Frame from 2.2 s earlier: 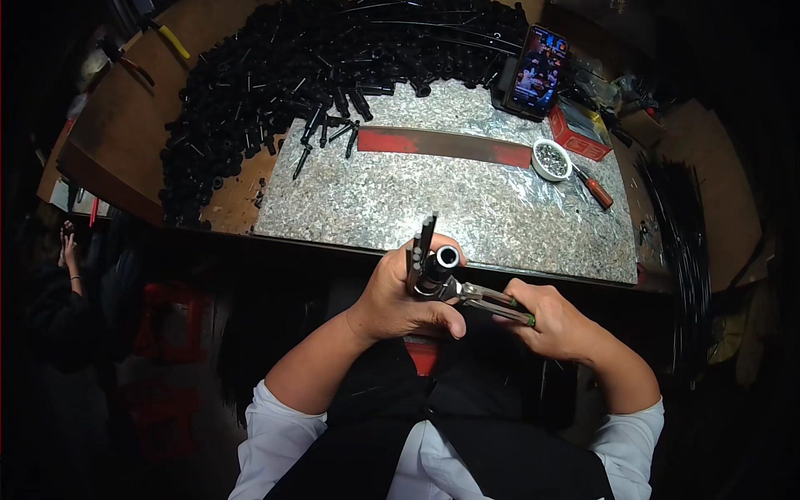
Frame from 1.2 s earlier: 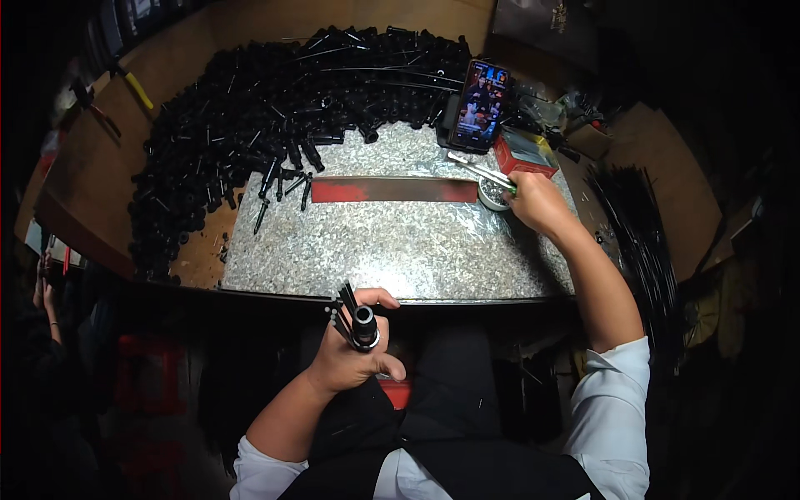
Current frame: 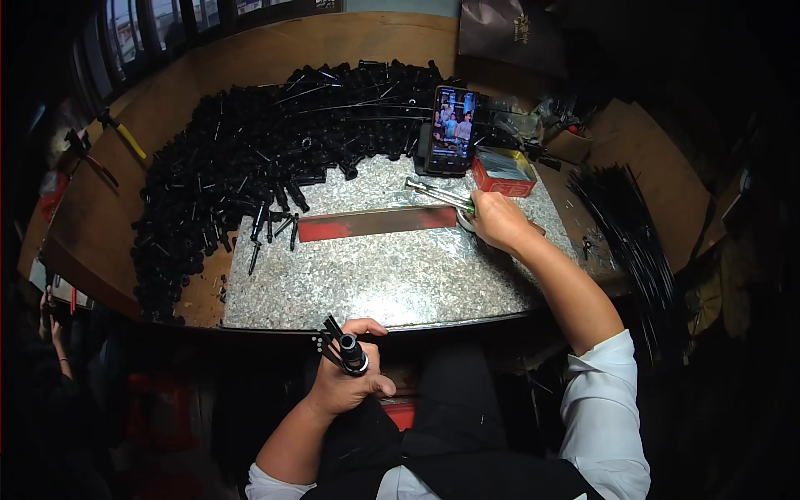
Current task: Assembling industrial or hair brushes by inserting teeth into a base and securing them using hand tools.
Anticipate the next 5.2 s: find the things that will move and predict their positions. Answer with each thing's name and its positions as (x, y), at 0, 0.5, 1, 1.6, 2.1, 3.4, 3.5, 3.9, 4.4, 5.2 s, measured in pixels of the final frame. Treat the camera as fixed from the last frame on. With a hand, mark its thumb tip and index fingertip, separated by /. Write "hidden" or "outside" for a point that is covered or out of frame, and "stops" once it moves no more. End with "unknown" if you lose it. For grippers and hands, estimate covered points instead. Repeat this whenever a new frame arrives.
green-handled metal pincers: (444, 196) (450, 191) (429, 278) (401, 343) (394, 340) (385, 317) (387, 345) (399, 360) stops
bundle of thin black ribs: (348, 355) (343, 354) (357, 364) (337, 355) (333, 356) (319, 347) (310, 346) (331, 347) (335, 347) (344, 348)
left hand: (398, 394)/(378, 332) (396, 388)/(374, 327) (410, 400)/(383, 313) (382, 390)/(356, 309) (374, 397)/(350, 307) (361, 386)/(364, 313) (352, 382)/(351, 316) (371, 392)/(378, 335) (386, 389)/(376, 329) (396, 383)/(379, 332)
right hand: (473, 214)/(481, 208) (490, 210)/(490, 203) (401, 315)/(402, 316) (373, 360)/(370, 353) (363, 364)/(363, 357) (401, 376)/(402, 344) (431, 373)/(410, 334) (457, 357)/(420, 325) (452, 353)/(415, 318) (463, 369)/(420, 326)

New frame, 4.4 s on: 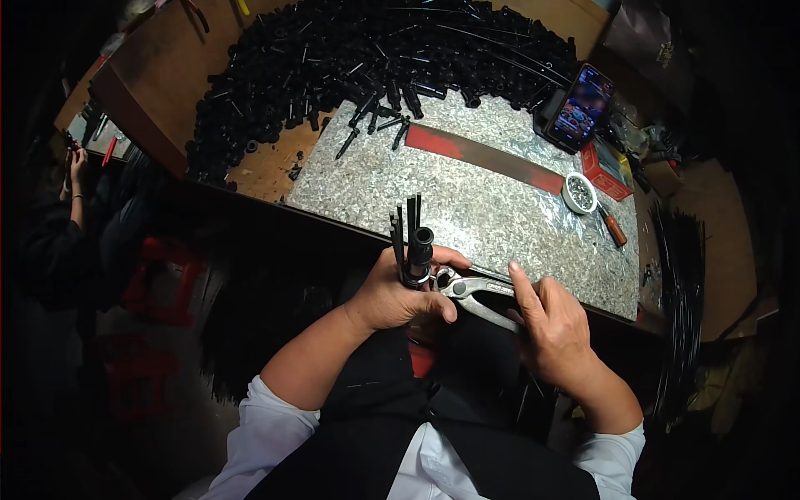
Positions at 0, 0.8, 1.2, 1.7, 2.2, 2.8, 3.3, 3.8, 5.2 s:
green-handled metal pincers: (490, 300) (487, 306) (489, 315) (465, 305) (517, 229) stops
bundle of thin black ribs: (415, 265) (421, 269) (418, 275) (392, 266) (288, 219) (538, 336) (460, 361) (512, 363) (534, 254)
left hand: (458, 329)/(462, 262) (464, 326)/(463, 266) (458, 335)/(462, 289) (443, 292)/(440, 269) (279, 155)/(275, 199) (380, 249)/(464, 287) (486, 330)/(450, 163) (520, 318)/(521, 292) (315, 115)/(309, 104)
right hand: (522, 315)/(512, 265) (525, 336)/(512, 276) (537, 333)/(518, 288) (508, 331)/(496, 274) (485, 281)/(511, 235) (587, 376)/(566, 345) (414, 365)/(436, 353) (513, 356)/(499, 319) (538, 237)/(559, 219)

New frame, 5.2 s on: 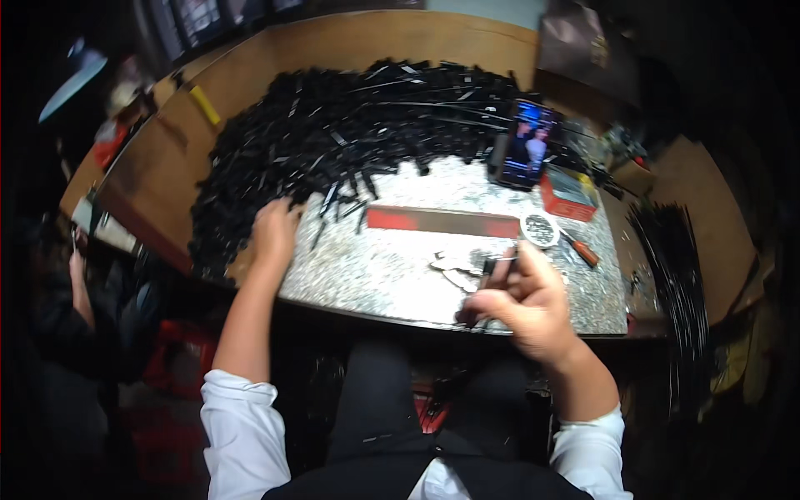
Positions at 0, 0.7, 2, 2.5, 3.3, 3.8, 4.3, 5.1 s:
bundle of thin black ribs: (474, 312) (473, 326) (437, 370) (430, 382) (427, 387) (445, 419) (436, 356) (413, 333)
black plastic hub cap: hidden (296, 207) (420, 289) (420, 308) (425, 317) (451, 380) (406, 293) (408, 315)
left hand: (294, 210)/(288, 201) (307, 209)/(307, 193) (408, 307)/(411, 270) (406, 321)/(414, 291) (411, 337)/(441, 290) (433, 399)/(486, 299) (419, 315)/(409, 270) (435, 332)/(422, 309)
right hand: (474, 298)/(494, 277) (463, 308)/(477, 287) (433, 329)/(440, 306) (427, 342)/(413, 319) (435, 353)/(412, 351) (432, 413)/(429, 398) (428, 333)/(438, 319) (419, 333)/(437, 329)

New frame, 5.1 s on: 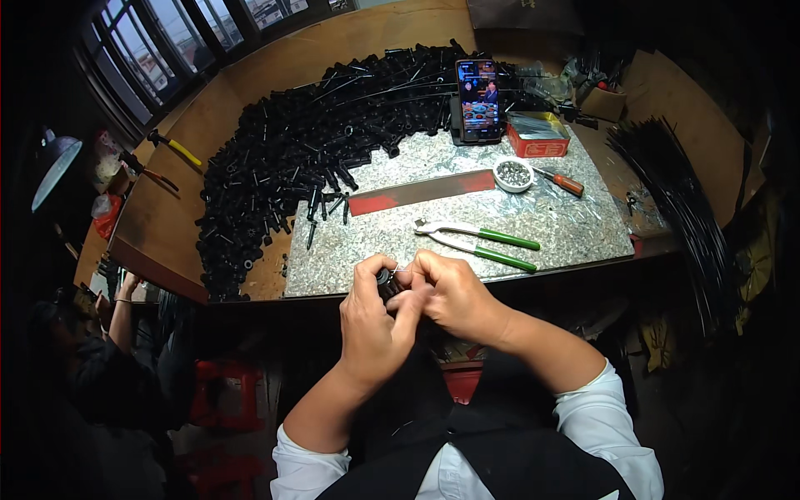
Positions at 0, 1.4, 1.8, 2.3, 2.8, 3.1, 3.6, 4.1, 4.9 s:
green-handled metal pincers: (476, 241) (452, 255) (461, 257) (459, 289) (468, 348) (451, 333) (465, 323) (459, 328) (501, 177)
bundle of thin black ribs: (395, 292) (400, 298) (408, 298) (410, 306) (417, 327) (400, 323) (424, 330) (416, 326) (410, 339)
black plastic hub cap: (386, 278) (394, 284) (404, 288) (403, 296) (410, 318) (392, 312) (419, 319) (412, 316) (407, 330)
left hand: (414, 286)/(394, 267) (439, 285)/(401, 274) (454, 296)/(410, 261) (452, 299)/(423, 281) (451, 356)/(441, 322) (422, 351)/(427, 298) (463, 359)/(446, 315) (450, 357)/(443, 305) (453, 360)/(420, 292)
right hand: (403, 294)/(420, 286) (502, 257)/(515, 241) (511, 249)/(504, 222) (511, 285)/(531, 275) (502, 395)/(498, 363) (508, 349)/(510, 343) (528, 338)/(495, 303) (509, 347)/(492, 335) (542, 195)/(542, 185)

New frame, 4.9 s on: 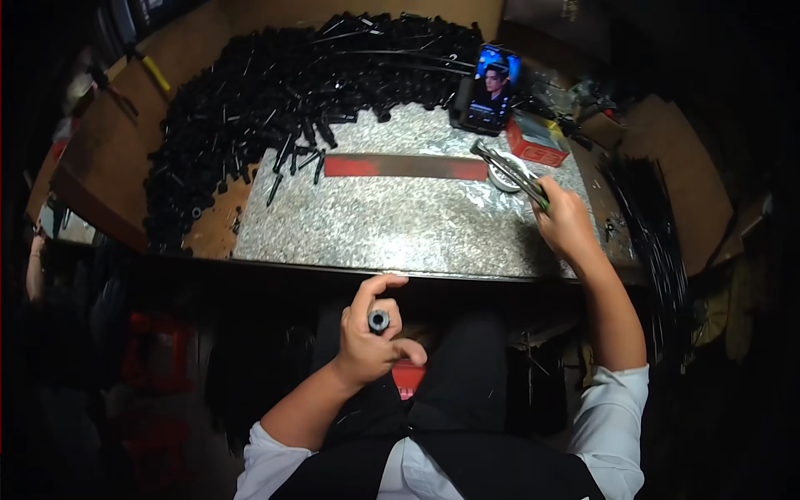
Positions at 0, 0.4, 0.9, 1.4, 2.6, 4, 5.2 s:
green-handled metal pincers: (512, 175) (484, 156) (485, 142) (418, 304) (419, 303) (440, 292) (416, 309)
bundle of thin black ribs: (381, 331) (391, 345) (388, 338) (384, 322) (383, 322) (385, 331) (380, 329)
black plastic hub cap: (379, 320) (389, 334) (386, 327) (378, 310) (377, 309) (377, 322) (373, 318)
left hand: (430, 361)/(397, 279) (437, 378)/(410, 291) (436, 368)/(407, 285) (434, 340)/(385, 260) (432, 340)/(388, 264) (419, 352)/(388, 273) (409, 337)/(383, 271)
right hand: (539, 203)/(540, 193) (519, 176)/(520, 173) (515, 171)/(516, 162) (403, 318)/(405, 307) (404, 318)/(400, 309) (406, 315)/(408, 308) (399, 320)/(395, 313)

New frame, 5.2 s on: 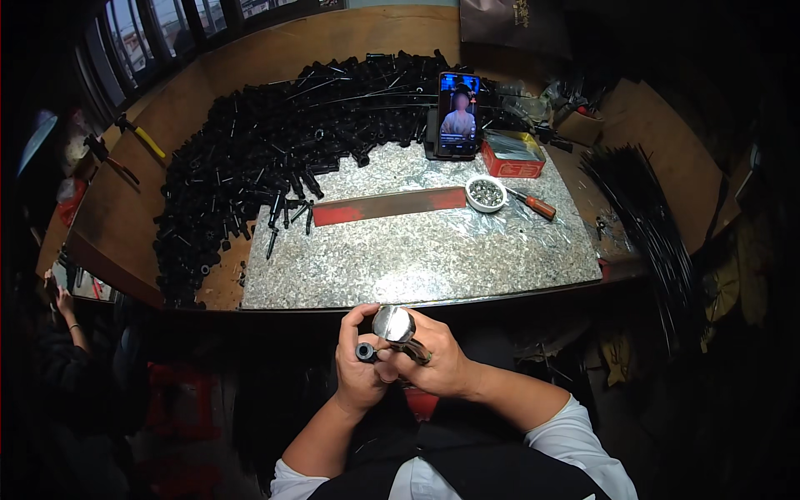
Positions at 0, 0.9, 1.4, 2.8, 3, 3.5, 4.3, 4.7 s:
green-handled metal pincers: (404, 339) (408, 301) (436, 344) (439, 340) (435, 338) (437, 350) (431, 345) (475, 274)
bundle of thin black ribs: (372, 360) (358, 352) (371, 344) (380, 341) (376, 340) (378, 343) (373, 337) (340, 354)
black plastic hub cap: (365, 351) (352, 343) (366, 334) (375, 331) (370, 329) (373, 333) (367, 327) (272, 319)
left hand: (396, 364)/(372, 308) (405, 374)/(366, 299) (425, 368)/(387, 302) (425, 348)/(389, 305) (424, 349)/(385, 302) (418, 349)/(393, 306) (412, 338)/(384, 297) (249, 337)/(279, 287)
right hand: (390, 350)/(384, 345) (410, 365)/(410, 330) (484, 350)/(446, 314) (492, 355)/(452, 308) (483, 350)/(446, 305) (484, 355)/(443, 325) (480, 361)/(441, 322) (491, 305)/(484, 256)

